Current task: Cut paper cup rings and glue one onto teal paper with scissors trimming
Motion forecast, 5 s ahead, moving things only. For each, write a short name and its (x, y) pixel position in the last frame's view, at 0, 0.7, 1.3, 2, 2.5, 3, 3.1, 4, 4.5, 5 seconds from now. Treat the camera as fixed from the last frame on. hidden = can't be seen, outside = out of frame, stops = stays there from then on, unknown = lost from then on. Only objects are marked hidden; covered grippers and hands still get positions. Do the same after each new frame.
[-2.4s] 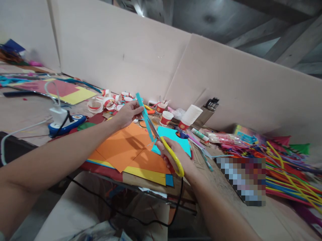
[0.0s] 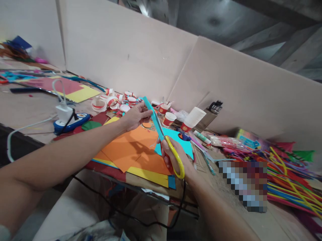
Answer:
teal paper strip: (155, 120) (154, 121) (153, 123) (153, 123) (153, 124) (153, 124) (153, 124) (155, 128) (156, 130) (156, 132)

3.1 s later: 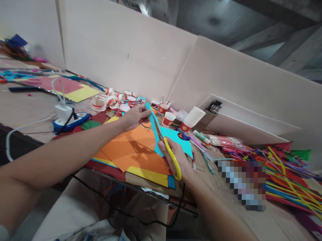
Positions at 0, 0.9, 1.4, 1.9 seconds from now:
teal paper strip: (153, 124) (154, 128) (155, 130) (155, 131)

